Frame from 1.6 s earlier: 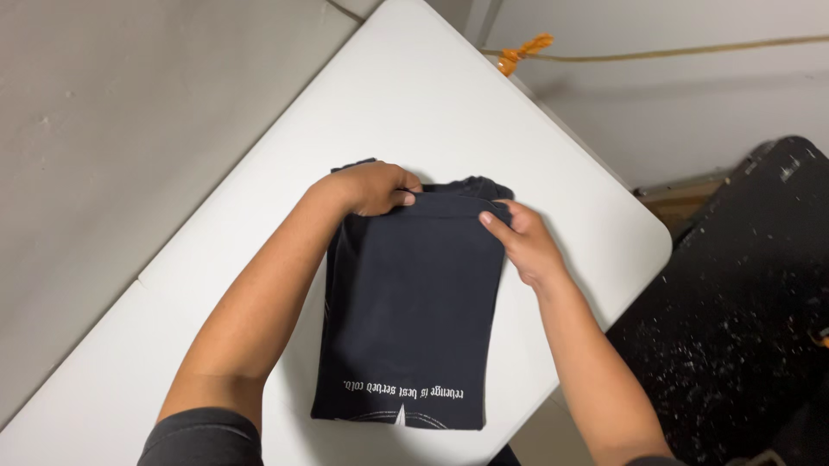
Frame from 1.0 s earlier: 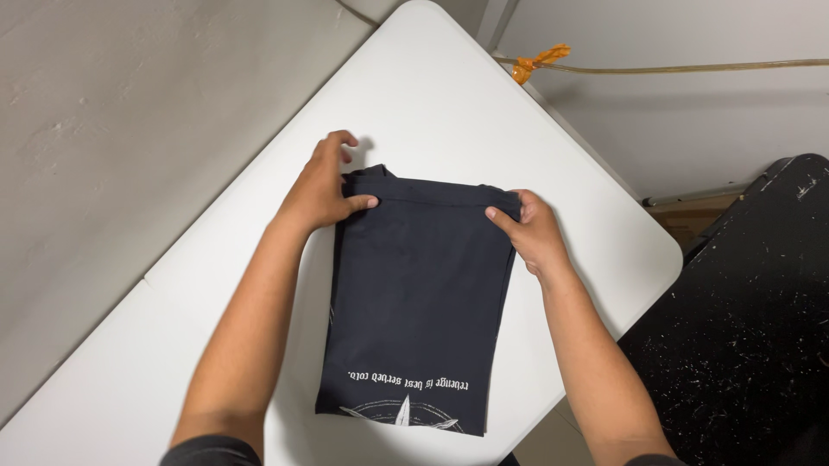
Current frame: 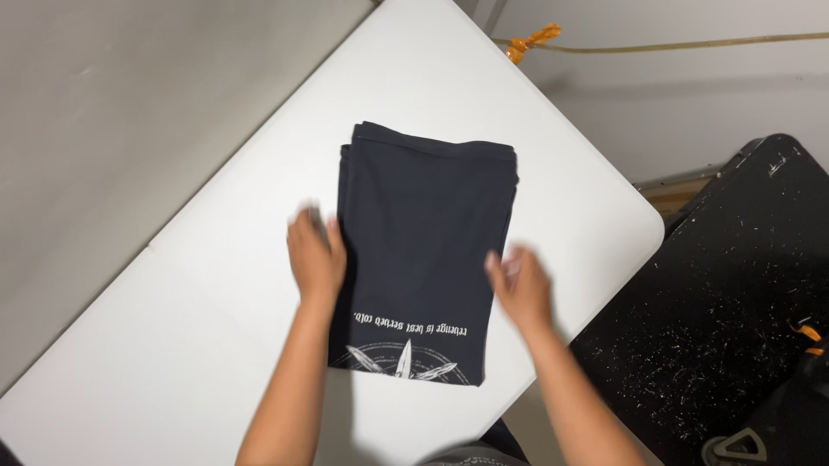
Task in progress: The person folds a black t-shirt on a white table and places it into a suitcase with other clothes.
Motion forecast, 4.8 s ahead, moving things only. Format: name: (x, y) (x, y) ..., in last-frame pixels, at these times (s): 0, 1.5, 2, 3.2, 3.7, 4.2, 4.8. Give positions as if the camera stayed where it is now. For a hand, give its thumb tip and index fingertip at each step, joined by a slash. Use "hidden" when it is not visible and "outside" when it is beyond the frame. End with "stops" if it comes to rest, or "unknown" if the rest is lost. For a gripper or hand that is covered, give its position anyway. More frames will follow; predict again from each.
black t-shirt with skull and dagger print: (418, 255) (405, 360) (403, 354) (404, 338) (404, 338) (397, 328) (404, 340)
left hand: (332, 217)/(312, 204) (347, 289)/(333, 283) (380, 292)/(358, 257) (425, 395)/(424, 356) (398, 420)/(389, 371) (338, 352)/(326, 350) (346, 296)/(334, 296)
right hand: (490, 260)/(511, 252) (476, 295)/(497, 293) (444, 292)/(474, 260) (418, 382)/(430, 344) (404, 409)/(419, 368) (467, 348)/(476, 350) (476, 312)/(490, 306)

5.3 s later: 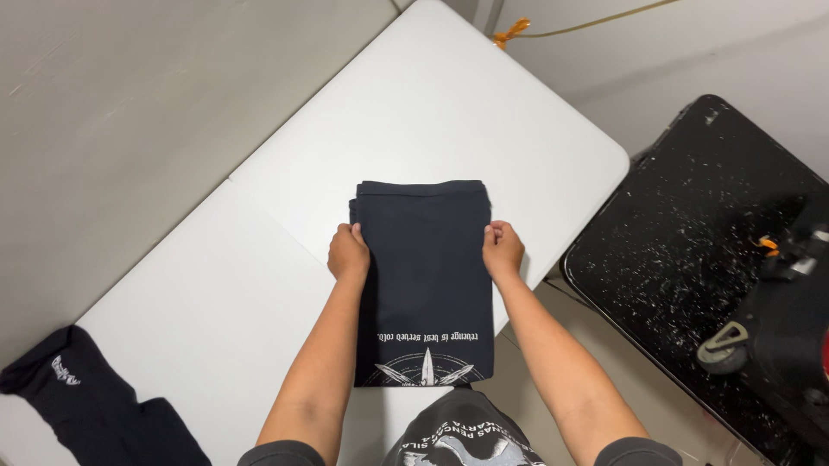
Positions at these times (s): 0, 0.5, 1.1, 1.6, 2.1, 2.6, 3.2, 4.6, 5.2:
black t-shirt with skull and dagger print: (424, 283) (425, 283) (423, 278) (421, 280) (421, 280) (420, 272) (441, 154) (440, 248) (393, 252)
left hand: (355, 223)/(353, 234) (355, 221)/(351, 233) (363, 215)/(347, 208) (397, 281)/(382, 251) (371, 265)/(338, 243) (371, 199)/(360, 201) (339, 231)/(352, 211) (456, 206)/(452, 179) (387, 334)/(351, 324)
right hand: (488, 227)/(491, 226) (488, 223)/(492, 227) (478, 219)/(498, 209) (447, 286)/(461, 252) (482, 258)/(511, 237) (467, 207)/(469, 204) (545, 229)/(523, 195) (425, 329)/(446, 289) (428, 270)/(435, 234)

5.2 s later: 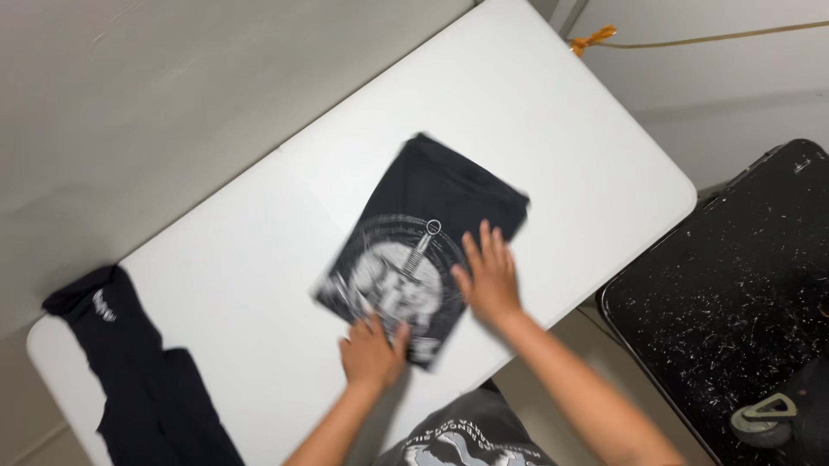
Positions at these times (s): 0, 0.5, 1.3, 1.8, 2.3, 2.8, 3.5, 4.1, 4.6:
black t-shirt with skull and dagger print: (424, 249) (423, 283) (423, 283) (420, 283) (420, 283) (420, 283) (420, 283) (420, 283) (428, 276)
left hand: (403, 327)/(369, 310) (421, 365)/(402, 329) (365, 210)/(346, 199) (406, 257)/(393, 224) (429, 305)/(423, 273) (430, 342)/(426, 307) (406, 353)/(413, 321) (385, 351)/(396, 322) (382, 262)/(346, 244)
right hand: (455, 270)/(468, 234) (461, 345)/(468, 308) (473, 205)/(485, 190) (444, 249)/(457, 215) (428, 306)/(437, 269) (431, 342)/(437, 306) (447, 371)/(453, 325) (448, 361)/(458, 317) (491, 250)/(510, 233)

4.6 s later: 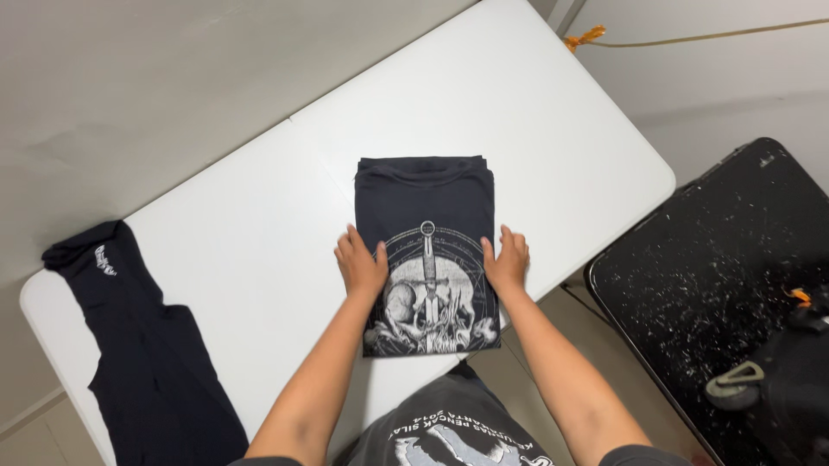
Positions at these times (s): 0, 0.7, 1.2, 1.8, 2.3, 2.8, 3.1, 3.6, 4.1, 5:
black t-shirt with skull and dagger print: (427, 254) (427, 227) (445, 167) (447, 241) (459, 250) (461, 247) (458, 230) (448, 251) (426, 219) (412, 279)
left hand: (382, 245)/(348, 226) (382, 165)/(371, 162) (356, 245)/(373, 237) (390, 254)/(376, 254) (391, 287)/(385, 296) (384, 289)/(380, 298) (427, 240)/(414, 214) (449, 177)/(445, 155) (354, 271)/(340, 289) (365, 293)/(343, 281)
right hand: (484, 241)/(502, 227) (477, 172)/(477, 161) (518, 271)/(502, 246) (496, 271)/(512, 264) (415, 182)/(404, 176) (410, 167)/(409, 168) (460, 196)/(475, 170) (435, 298)/(455, 260) (456, 236)/(469, 192) (472, 322)/(494, 306)

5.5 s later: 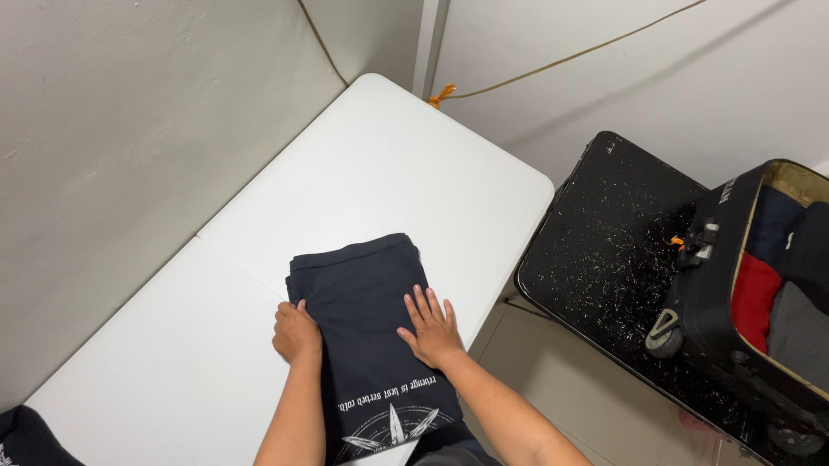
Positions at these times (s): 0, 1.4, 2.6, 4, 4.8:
black t-shirt with skull and dagger print: (369, 344) (388, 340) (369, 336) stops
left hand: (303, 301)/(293, 312) (308, 291)/(304, 295) (356, 298)/(340, 273) (368, 430)/(349, 394) (320, 293)/(285, 292)
right hand: (399, 330)/(407, 295) (432, 260)/(435, 254) (391, 291)/(398, 258) (405, 408)/(399, 374) (408, 275)/(429, 265)

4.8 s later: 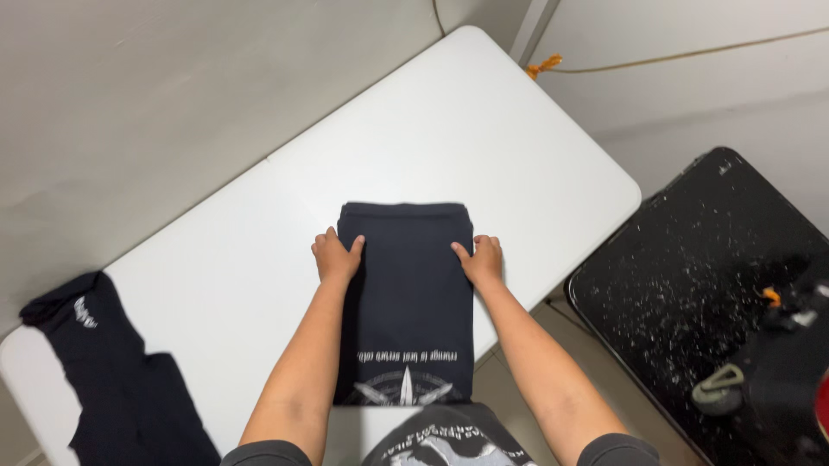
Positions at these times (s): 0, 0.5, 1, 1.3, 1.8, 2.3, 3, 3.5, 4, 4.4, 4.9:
black t-shirt with skull and dagger print: (405, 302) (403, 283) (433, 165) (434, 242) (434, 242) (434, 242) (433, 244) (434, 243) (432, 237) (442, 294) (444, 275)
left hand: (364, 241)/(331, 231) (360, 203)/(353, 205) (340, 215)/(337, 207) (366, 337)/(364, 300) (411, 346)/(399, 291) (380, 314)/(397, 290) (383, 296)/(386, 292) (395, 310)/(398, 282) (393, 296)/(399, 277) (382, 364)/(396, 342) (393, 250)/(384, 251)
right hand: (454, 245)/(477, 240) (461, 211)/(460, 209) (510, 251)/(518, 219) (495, 335)/(503, 309) (455, 346)/(467, 300) (463, 339)/(473, 297) (447, 332)/(465, 287) (476, 320)/(466, 280) (490, 300)/(470, 276) (508, 363)/(489, 345) (504, 243)/(492, 248)

